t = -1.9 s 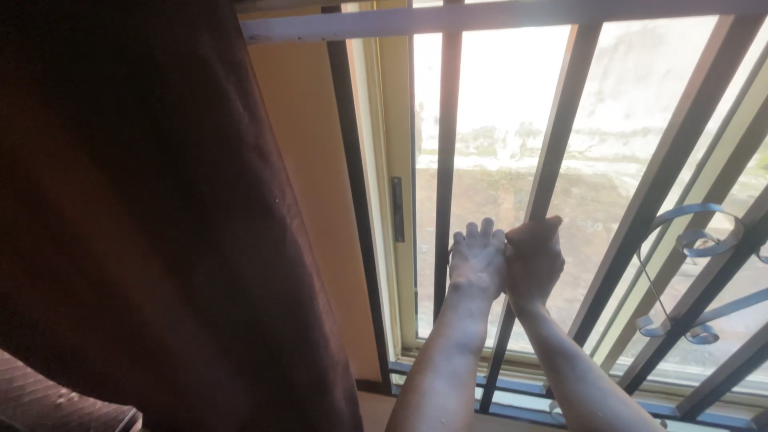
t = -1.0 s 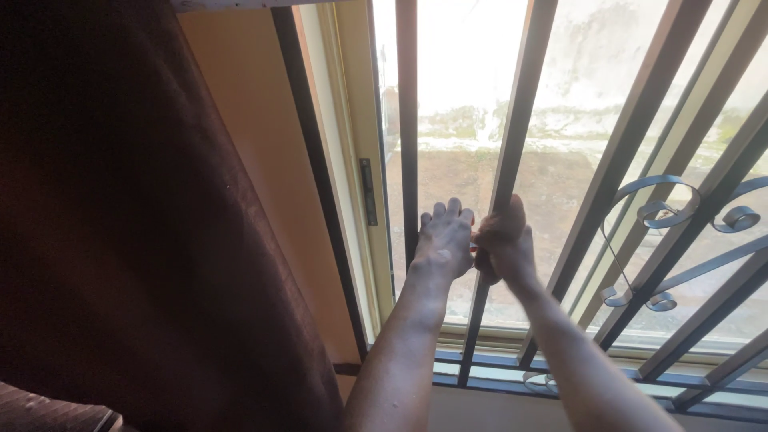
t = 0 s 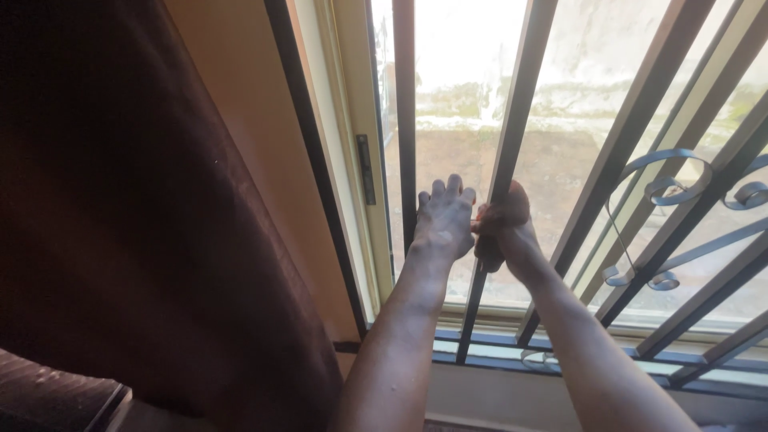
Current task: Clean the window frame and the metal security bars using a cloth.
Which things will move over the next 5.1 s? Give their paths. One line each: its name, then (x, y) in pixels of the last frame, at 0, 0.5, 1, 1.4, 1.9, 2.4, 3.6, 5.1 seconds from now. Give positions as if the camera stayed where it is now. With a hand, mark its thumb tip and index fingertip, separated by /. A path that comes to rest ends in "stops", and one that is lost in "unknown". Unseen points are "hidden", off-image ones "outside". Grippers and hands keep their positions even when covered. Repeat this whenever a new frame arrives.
dark brown cloth: (502, 220) (507, 222) (498, 226) (492, 245) (500, 238) (543, 284) (553, 248) (554, 265)
left hand: (466, 236)/(468, 205) (468, 238)/(470, 204) (466, 239)/(468, 203) (464, 243)/(468, 207) (465, 239)/(468, 205) (469, 242)/(468, 198) (482, 226)/(472, 186) (485, 226)/(472, 186)
right hand: (476, 221)/(480, 214) (476, 225)/(484, 218) (476, 235)/(484, 215) (469, 247)/(479, 219) (475, 257)/(473, 241) (522, 283)/(531, 274) (538, 242)/(563, 235) (528, 265)/(547, 246)

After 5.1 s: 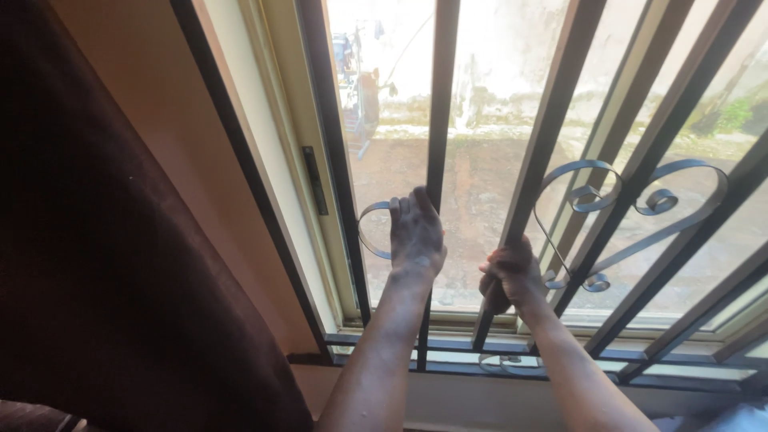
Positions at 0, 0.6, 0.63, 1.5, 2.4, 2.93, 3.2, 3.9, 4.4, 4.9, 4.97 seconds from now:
dark brown cloth: (508, 266) (514, 287) (508, 285) (499, 309) (500, 332) (494, 313) (492, 334) (500, 314) (515, 327) (506, 328) (505, 333)
left hand: (438, 231)/(424, 193) (438, 229)/(424, 184) (437, 228)/(424, 183) (484, 331)/(474, 314) (494, 296)/(474, 263) (492, 320)/(464, 297) (491, 313)/(472, 301) (503, 291)/(491, 286) (515, 286)/(508, 283) (502, 280)/(504, 277) (503, 281)/(504, 277)
right hand: (484, 267)/(501, 249) (505, 286)/(512, 277) (502, 285)/(508, 277) (501, 307)/(507, 299) (496, 336)/(522, 316) (480, 322)/(485, 288) (476, 332)/(481, 293) (488, 312)/(495, 296) (512, 339)/(518, 321) (503, 346)/(514, 328) (505, 348)/(507, 330)

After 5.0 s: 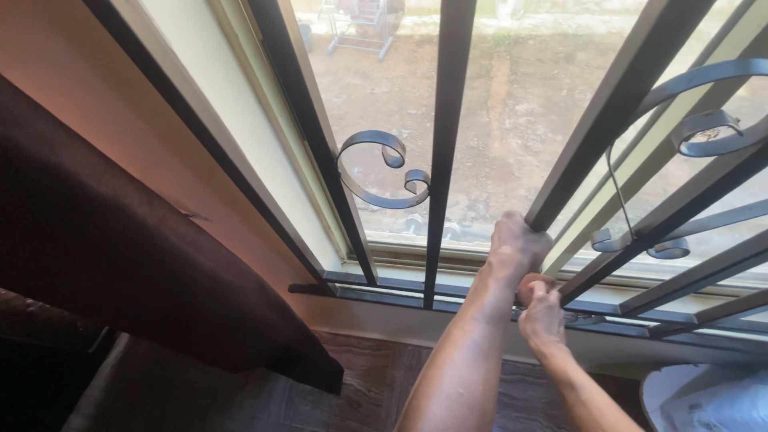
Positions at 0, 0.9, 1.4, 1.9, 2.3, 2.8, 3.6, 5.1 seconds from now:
dark brown cloth: (532, 288) (532, 293) (527, 294) (507, 312) (521, 295) (509, 313) (532, 291) (591, 323)
left hand: (541, 238)/(543, 232) (545, 245)/(546, 240) (549, 245)/(550, 242) (545, 240)/(547, 236) (542, 241)/(546, 240) (543, 246)/(542, 240) (546, 243)/(545, 238) (610, 278)/(562, 238)
right hand: (530, 304)/(535, 284) (521, 313)/(548, 286) (523, 309)/(548, 281) (507, 301)/(514, 277) (513, 311)/(532, 277) (504, 303)/(511, 286) (535, 312)/(544, 281) (624, 319)/(606, 301)

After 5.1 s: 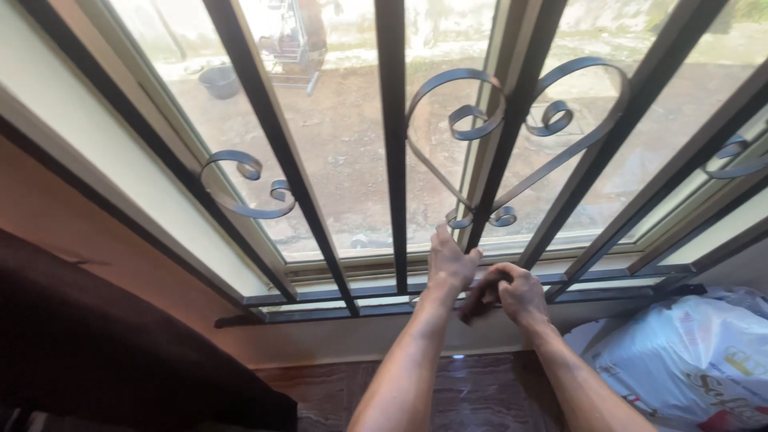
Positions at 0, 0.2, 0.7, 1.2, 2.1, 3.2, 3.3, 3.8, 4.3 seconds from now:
dark brown cloth: (482, 292) (476, 288) (470, 289) (472, 300) (494, 260) (482, 286) (480, 276) (499, 290) (555, 294)
left hand: (480, 249)/(443, 224) (476, 234)/(468, 236) (482, 249)/(469, 247) (478, 279)/(472, 258) (491, 288)/(482, 270) (465, 277)/(464, 256) (476, 288)/(470, 262) (462, 313)/(465, 309) (523, 293)/(513, 256)
right hand: (504, 283)/(491, 271) (493, 269)/(483, 257) (465, 289)/(463, 273) (476, 279)/(470, 268) (475, 275)/(479, 263) (483, 274)/(477, 270) (470, 274)/(468, 268) (510, 285)/(504, 277) (566, 269)/(555, 266)

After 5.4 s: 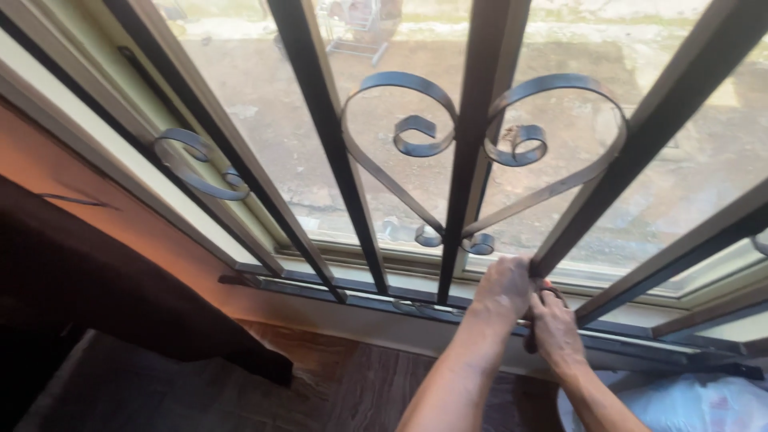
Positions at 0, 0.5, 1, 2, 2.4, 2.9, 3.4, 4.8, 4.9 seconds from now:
dark brown cloth: (536, 318) (546, 322) (544, 325) (546, 334) (546, 335) (551, 332) (536, 331) (628, 339) (623, 343)
left hand: (543, 278)/(541, 270) (548, 285)/(537, 272) (550, 283)/(537, 273) (549, 277)/(542, 270) (545, 278)/(543, 268) (551, 281)/(547, 270) (551, 284)/(540, 268) (647, 287)/(631, 271) (648, 287)/(636, 271)
right hand: (531, 318)/(529, 291) (555, 304)/(552, 290) (542, 326)/(545, 300) (558, 316)/(556, 303) (556, 323)/(550, 305) (557, 317)/(557, 304) (556, 330)/(546, 309) (643, 320)/(633, 292) (638, 336)/(628, 296)

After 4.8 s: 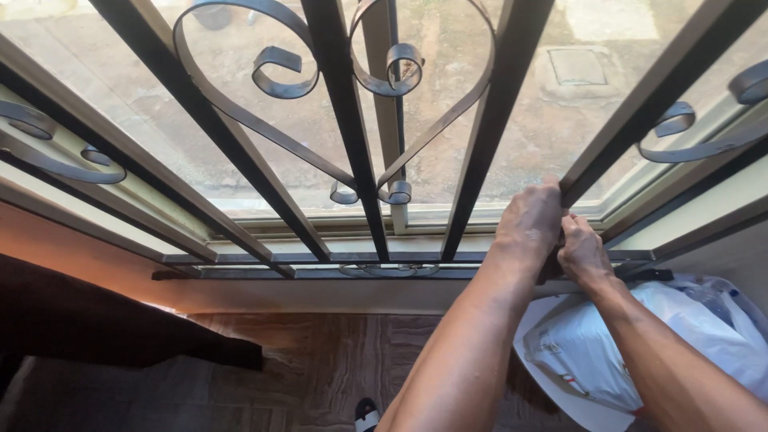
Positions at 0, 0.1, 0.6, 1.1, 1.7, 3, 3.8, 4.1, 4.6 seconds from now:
dark brown cloth: (553, 260) (550, 265) hidden hidden (551, 270) (534, 263) (560, 229) (553, 257) (553, 234)
left hand: (560, 209)/(547, 197) (561, 209)/(551, 196) (571, 210)/(563, 194) (570, 219)/(568, 199) (560, 227)/(564, 202) (565, 224)/(561, 203) stops
right hand: (564, 241)/(555, 218) (561, 257)/(552, 223) (541, 254)/(555, 237) (549, 262)/(550, 247) (557, 253)/(559, 241) (530, 272)/(530, 251) (550, 239)/(568, 220) (549, 267)/(555, 255) (545, 252)/(564, 239)

